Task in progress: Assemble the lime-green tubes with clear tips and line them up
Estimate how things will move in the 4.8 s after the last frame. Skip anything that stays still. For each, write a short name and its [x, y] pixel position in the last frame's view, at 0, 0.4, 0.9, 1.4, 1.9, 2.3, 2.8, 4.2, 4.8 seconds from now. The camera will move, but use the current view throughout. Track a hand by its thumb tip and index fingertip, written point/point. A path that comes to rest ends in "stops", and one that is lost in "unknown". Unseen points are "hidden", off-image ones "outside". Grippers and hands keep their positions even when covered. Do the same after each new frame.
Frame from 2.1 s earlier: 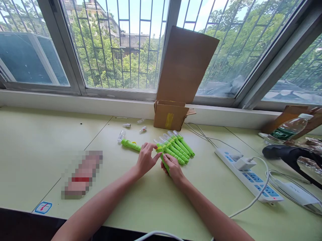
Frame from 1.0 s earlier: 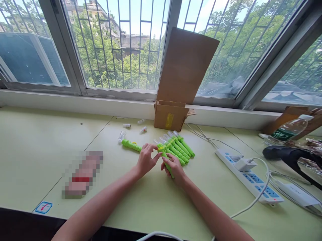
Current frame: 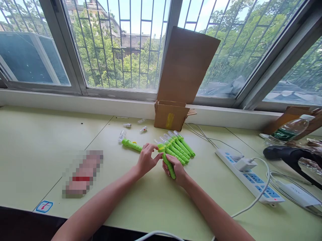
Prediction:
white nozzle with red dot: [143, 130] [143, 130] [143, 130] [143, 130] [143, 130] [143, 130] [143, 130] [150, 141] [159, 163]
left hand: [162, 154]/[158, 152] [162, 155]/[159, 152] [161, 155]/[159, 152] [154, 149]/[153, 146] [155, 149]/[153, 146] [152, 148]/[152, 144] [145, 136]/[143, 133] [147, 138]/[150, 133] [159, 162]/[161, 156]
right hand: [166, 155]/[164, 161] [162, 158]/[162, 161] [161, 159]/[161, 160] stops

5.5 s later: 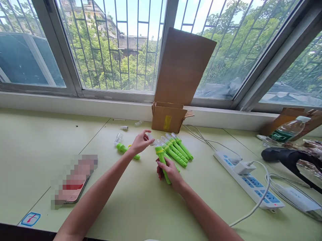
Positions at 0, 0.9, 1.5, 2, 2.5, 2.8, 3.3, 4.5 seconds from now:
white nozzle with red dot: [151, 142] [156, 143] [157, 145] [159, 143] [159, 144] [160, 144] [160, 143] [155, 148]
clear plastic cap: [138, 123] [138, 123] [138, 123] [138, 123] [138, 123] [138, 123] [141, 122] [150, 136]
left hand: [155, 140]/[153, 134] [160, 143]/[157, 139] [159, 144]/[161, 139] [155, 135]/[161, 137] [139, 129]/[138, 125] [138, 130]/[137, 124] [142, 130]/[142, 128] [155, 131]/[152, 131]
right hand: [158, 162]/[158, 162] [158, 161]/[155, 159] [161, 161]/[156, 161] [158, 163]/[161, 169] stops

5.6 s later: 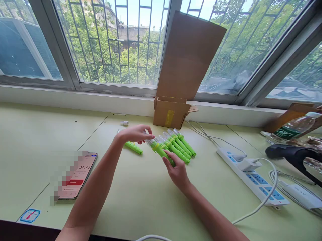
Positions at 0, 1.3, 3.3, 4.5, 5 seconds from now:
lime-green tube: [164, 155] [166, 152] [168, 158] [160, 166] [158, 174]
white nozzle with red dot: [152, 143] [152, 141] [165, 142] [150, 155] [150, 159]
clear plastic cap: [148, 139] [148, 138] [164, 135] [144, 150] [145, 152]
left hand: [157, 139]/[151, 138] [157, 138]/[152, 138] [172, 134]/[170, 134] [157, 149]/[152, 146] [156, 153]/[155, 147]
right hand: [163, 159]/[163, 151] [173, 151]/[169, 149] [160, 161]/[165, 166] [156, 168]/[160, 172] [151, 184]/[159, 184]

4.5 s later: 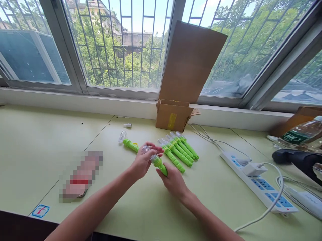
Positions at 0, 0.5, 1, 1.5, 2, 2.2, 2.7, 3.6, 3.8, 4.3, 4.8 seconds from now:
lime-green tube: [162, 168] [161, 175] [165, 165] [161, 170] [165, 166] [166, 164] [163, 172] [160, 168] [160, 171] [162, 165] [164, 160]
white nozzle with red dot: [153, 157] [153, 161] [153, 154] [153, 153] [154, 153] [153, 155] [155, 155] [152, 153] [153, 152] [151, 150] [154, 150]
clear plastic cap: [147, 151] [148, 153] [149, 150] [150, 148] [150, 150] [149, 151] [152, 149] [149, 148] [151, 148] [147, 145] [150, 147]
left hand: [159, 150]/[155, 148] [159, 155]/[158, 149] [159, 150]/[153, 146] [160, 151]/[154, 147] [160, 151]/[155, 147] [159, 151]/[154, 148] [161, 154]/[157, 150] [161, 153]/[155, 149] [161, 153]/[157, 150] [150, 145]/[146, 141] [152, 154]/[153, 147]
right hand: [158, 169]/[163, 174] [154, 185]/[161, 185] [167, 168]/[166, 170] [156, 179]/[164, 179] [165, 168]/[165, 170] [168, 168]/[167, 168] [157, 186]/[164, 182] [156, 173]/[160, 176] [152, 177]/[159, 179] [162, 170]/[160, 158] [167, 166]/[164, 157]

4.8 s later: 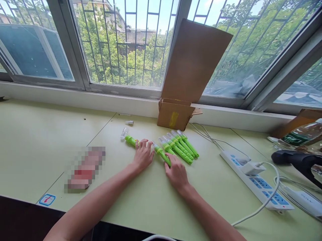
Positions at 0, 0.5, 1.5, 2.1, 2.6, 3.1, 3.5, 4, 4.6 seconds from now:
left hand: [153, 151]/[154, 144] [155, 144]/[149, 139] [159, 147]/[154, 140] [154, 148]/[151, 140] [155, 152]/[153, 144] [155, 155]/[154, 148] [155, 155]/[153, 149] stops
right hand: [168, 163]/[165, 154] [169, 163]/[163, 152] [160, 164]/[158, 161] [168, 165]/[164, 153] [168, 165]/[163, 154] [168, 162]/[164, 154] [166, 162]/[164, 154] stops

